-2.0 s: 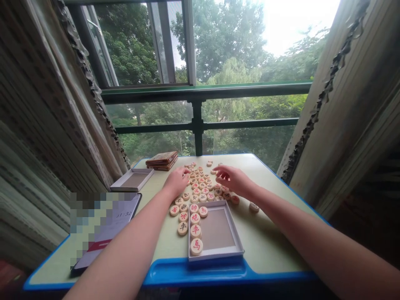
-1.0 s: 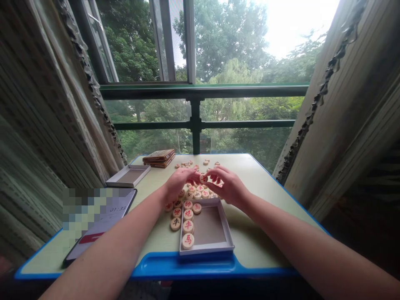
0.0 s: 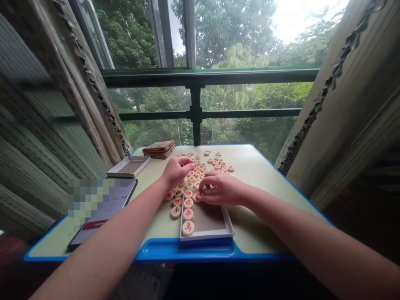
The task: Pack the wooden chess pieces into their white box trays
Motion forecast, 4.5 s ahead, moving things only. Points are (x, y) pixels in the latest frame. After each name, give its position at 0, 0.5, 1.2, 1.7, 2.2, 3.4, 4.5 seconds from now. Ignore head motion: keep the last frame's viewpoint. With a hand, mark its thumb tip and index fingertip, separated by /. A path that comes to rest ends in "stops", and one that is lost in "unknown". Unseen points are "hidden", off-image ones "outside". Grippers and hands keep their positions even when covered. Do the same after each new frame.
left hand: (197, 165)/(197, 167) (195, 166)/(198, 167) (195, 164)/(198, 165) (191, 166)/(193, 167) (185, 167)/(192, 167) (191, 168)/(195, 168) (188, 168)/(197, 168)
right hand: (204, 196)/(202, 192) (200, 199)/(197, 194) (201, 199)/(196, 187) (224, 163)/(224, 160) (230, 171)/(223, 168) (220, 170)/(216, 169) (222, 167)/(217, 168)

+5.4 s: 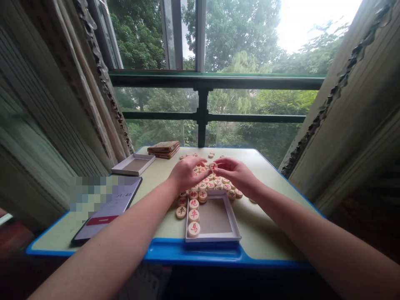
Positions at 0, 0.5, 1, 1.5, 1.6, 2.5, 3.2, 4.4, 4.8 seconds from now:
round wooden chess piece with red character: (212, 167) (217, 167) (210, 212) (206, 209) stops
left hand: (211, 173)/(208, 162) (201, 167)/(205, 163) (196, 170)/(198, 172) (195, 168)/(198, 171) (195, 168)/(198, 171) (196, 169)/(198, 171) (199, 175)/(198, 177) (193, 174)/(197, 175) (202, 180)/(201, 179)
right hand: (213, 170)/(213, 165) (216, 173)/(215, 168) (215, 215)/(213, 207) (211, 208)/(213, 208) (210, 209)/(213, 209) (210, 204)/(211, 207) (217, 181)/(214, 179) (233, 177)/(226, 174) (220, 176)/(219, 175)

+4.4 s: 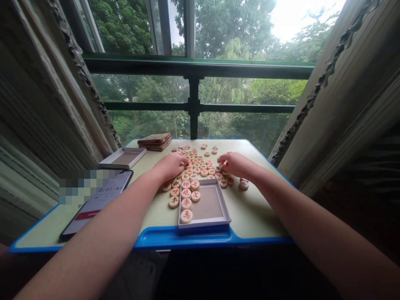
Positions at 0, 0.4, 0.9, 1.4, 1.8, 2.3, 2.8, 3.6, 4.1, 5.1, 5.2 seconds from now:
round wooden chess piece with red character: hidden hidden hidden hidden (192, 156) (203, 161) (203, 159) (204, 161) (196, 193) stops
left hand: (185, 165)/(189, 166) (194, 170)/(193, 169) (200, 165)/(197, 169) (197, 159)/(194, 168) (195, 152)/(196, 161) (205, 161)/(204, 165) (201, 159)/(203, 161) (200, 159)/(203, 165) (196, 154)/(197, 158) stops
right hand: (224, 166)/(218, 163) (212, 165)/(211, 165) (213, 164)/(212, 164) (212, 164)/(215, 165) (213, 163)/(216, 164) (202, 162)/(203, 159) (203, 162)/(202, 156) (203, 163)/(203, 161) (198, 198)/(197, 194) stops

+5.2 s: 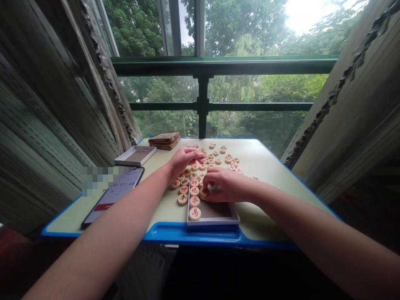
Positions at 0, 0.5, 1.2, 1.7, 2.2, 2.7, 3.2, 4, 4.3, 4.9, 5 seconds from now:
round wooden chess piece with red character: hidden hidden hidden (213, 172) (213, 172) (216, 172) (215, 179) (219, 190) (216, 201) (212, 203) (211, 203)
left hand: (203, 154)/(205, 157) (204, 155)/(206, 158) (200, 157)/(199, 160) (197, 153)/(201, 153) (204, 157)/(200, 157) (205, 167)/(204, 165) stops
right hand: (208, 197)/(207, 193) (203, 196)/(197, 187) (204, 195)/(202, 192) (220, 161)/(216, 160) (215, 170)/(215, 170) (215, 169)/(217, 167) (214, 181)/(211, 177) (222, 196)/(217, 194) (220, 210)/(218, 199) (215, 207)/(217, 202) (214, 208)/(217, 202)

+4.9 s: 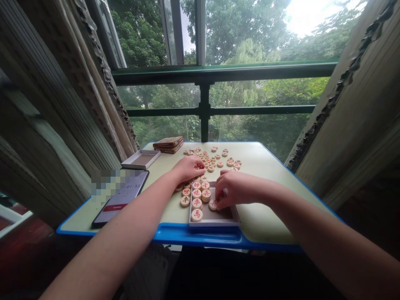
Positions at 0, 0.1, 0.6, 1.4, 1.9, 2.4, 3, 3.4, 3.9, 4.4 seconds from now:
round wooden chess piece with red character: hidden hidden hidden hidden (225, 176) (223, 172) (222, 176) (219, 191) (215, 192) (208, 203)
right hand: (216, 209)/(218, 204) (216, 210)/(218, 204) (212, 209)/(221, 207) (226, 164)/(226, 167) (231, 178)/(233, 177) (227, 173)/(230, 171) (219, 175)/(219, 175) (227, 196)/(215, 193) (224, 194)/(210, 192) (214, 208)/(207, 204)

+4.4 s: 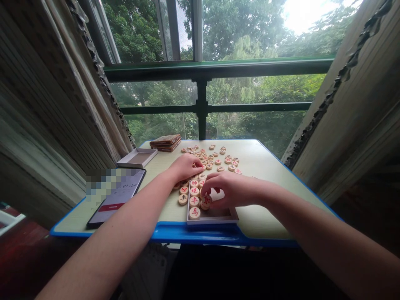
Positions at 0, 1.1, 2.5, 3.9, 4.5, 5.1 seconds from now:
round wooden chess piece with red character: hidden hidden (238, 181) (219, 201) (222, 208) (223, 211)
left hand: (204, 169)/(201, 169) (205, 169)/(201, 169) (197, 163)/(198, 163) (186, 162)/(194, 164) (186, 158)/(195, 150) (185, 160)/(195, 154)
right hand: (212, 206)/(205, 202) (207, 206)/(201, 202) (241, 181)/(236, 179) (219, 204)/(217, 199) (227, 210)/(227, 206) (227, 206)/(223, 204)

